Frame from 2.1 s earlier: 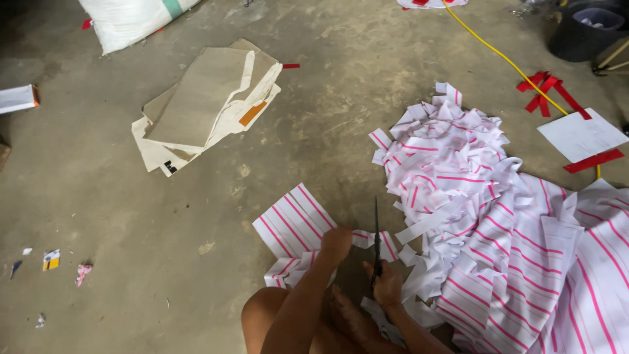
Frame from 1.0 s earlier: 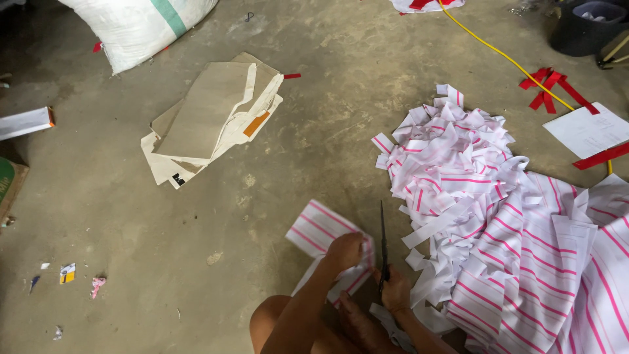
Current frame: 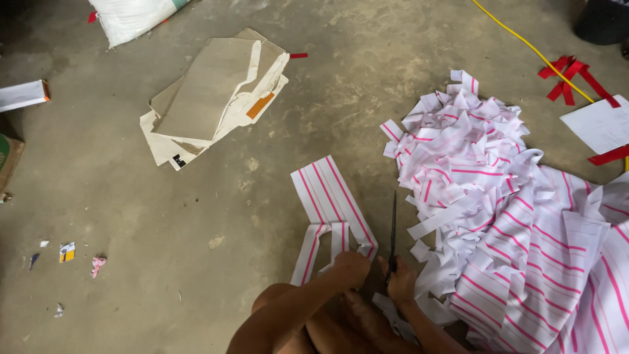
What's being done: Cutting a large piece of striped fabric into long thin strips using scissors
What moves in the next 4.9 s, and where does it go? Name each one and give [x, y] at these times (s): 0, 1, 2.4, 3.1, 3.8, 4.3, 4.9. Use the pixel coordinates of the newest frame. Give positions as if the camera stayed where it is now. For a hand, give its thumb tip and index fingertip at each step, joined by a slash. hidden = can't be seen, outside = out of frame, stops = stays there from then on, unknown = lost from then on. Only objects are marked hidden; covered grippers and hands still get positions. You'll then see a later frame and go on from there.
black scissors: [392, 246] [403, 254] [368, 273] [362, 260] [353, 238] [347, 225] [341, 214]
left hand: [359, 284]/[357, 276] [355, 274]/[356, 272] [349, 243]/[315, 214] [349, 250]/[313, 217] stops
right hand: [381, 258]/[390, 272] [393, 269]/[403, 287] [363, 289]/[371, 301] [357, 278]/[370, 289] [348, 248]/[353, 262] [340, 235]/[349, 246] [336, 227]/[344, 233]

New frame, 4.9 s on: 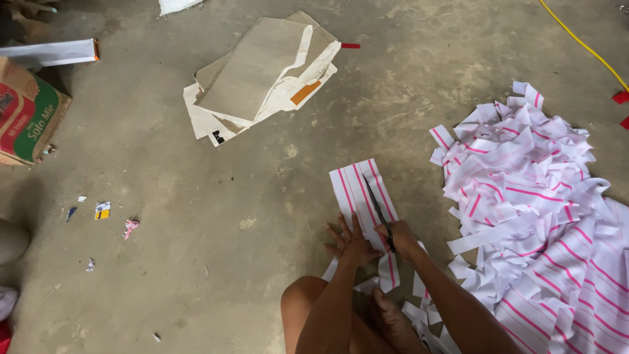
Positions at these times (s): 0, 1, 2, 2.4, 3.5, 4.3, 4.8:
black scissors: [380, 216] [377, 193] [448, 255] [446, 254] [466, 271] [449, 272] [438, 263]
pink-striped white fabric piece: [367, 206] [365, 206] [366, 216] [366, 216] [389, 224] stops
pink-striped white fabric strip: hidden hidden [402, 231] [451, 159] hidden hidden hidden
left hand: [381, 253]/[352, 215] [383, 254]/[353, 214] [397, 243]/[404, 240] [475, 177]/[471, 154] [378, 234]/[358, 216] [395, 240]/[358, 209] [397, 244]/[360, 211]
right hand: [374, 229]/[381, 237] [371, 204]/[378, 211] [440, 270]/[447, 280] [439, 269]/[445, 277] [453, 271]/[460, 284] [448, 290]/[467, 293] [442, 282]/[456, 286]

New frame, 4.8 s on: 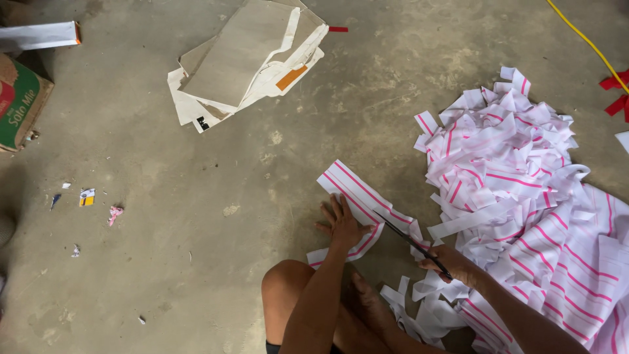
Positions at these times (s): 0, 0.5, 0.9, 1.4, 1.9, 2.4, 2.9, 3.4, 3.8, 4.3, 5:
black scissors: [417, 246] [406, 237] [393, 229] [385, 225] [376, 217] [365, 208] [358, 201] [351, 195] [355, 193] [408, 274] [414, 285]
pink-striped white fabric piece: [362, 205] [359, 204] [355, 200] [350, 199] [349, 198] [348, 197] [345, 197] [342, 196] [346, 195] [371, 214] [421, 204]
left hand: [376, 227]/[341, 195] [378, 230]/[341, 195] [353, 214]/[324, 178] [355, 215]/[321, 178] [354, 216]/[321, 178] [355, 215]/[321, 179] [354, 216]/[321, 179] [354, 217]/[321, 179] [353, 217]/[322, 180] [363, 205]/[364, 199] [380, 201]/[384, 195]
right hand: [419, 265]/[432, 268] [408, 255]/[420, 259] [395, 245]/[407, 250] [387, 240]/[401, 245] [380, 234]/[391, 237] [369, 225]/[381, 229] [361, 217]/[372, 220] [352, 208]/[366, 212] [357, 210]/[370, 217] [428, 300]/[430, 290] [432, 206]/[434, 188]

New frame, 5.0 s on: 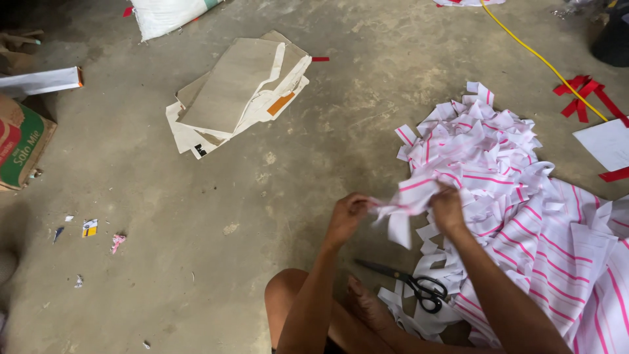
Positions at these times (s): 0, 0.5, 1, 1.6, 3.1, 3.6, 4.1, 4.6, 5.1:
left hand: [368, 206]/[372, 200] [348, 259]/[322, 219] stops
right hand: [416, 208]/[416, 192] [432, 300]/[434, 285] [351, 284]/[340, 272] [343, 274]/[323, 270] [346, 273]/[328, 268] [346, 273]/[325, 269] [351, 274]/[333, 265] [347, 274]/[322, 264] [347, 272]/[325, 263]

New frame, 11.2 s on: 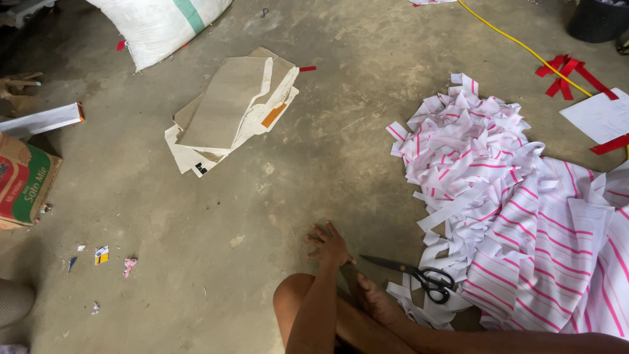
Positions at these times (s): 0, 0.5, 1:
left hand: [354, 264]/[327, 226] [355, 265]/[328, 226] [385, 238]/[382, 242]

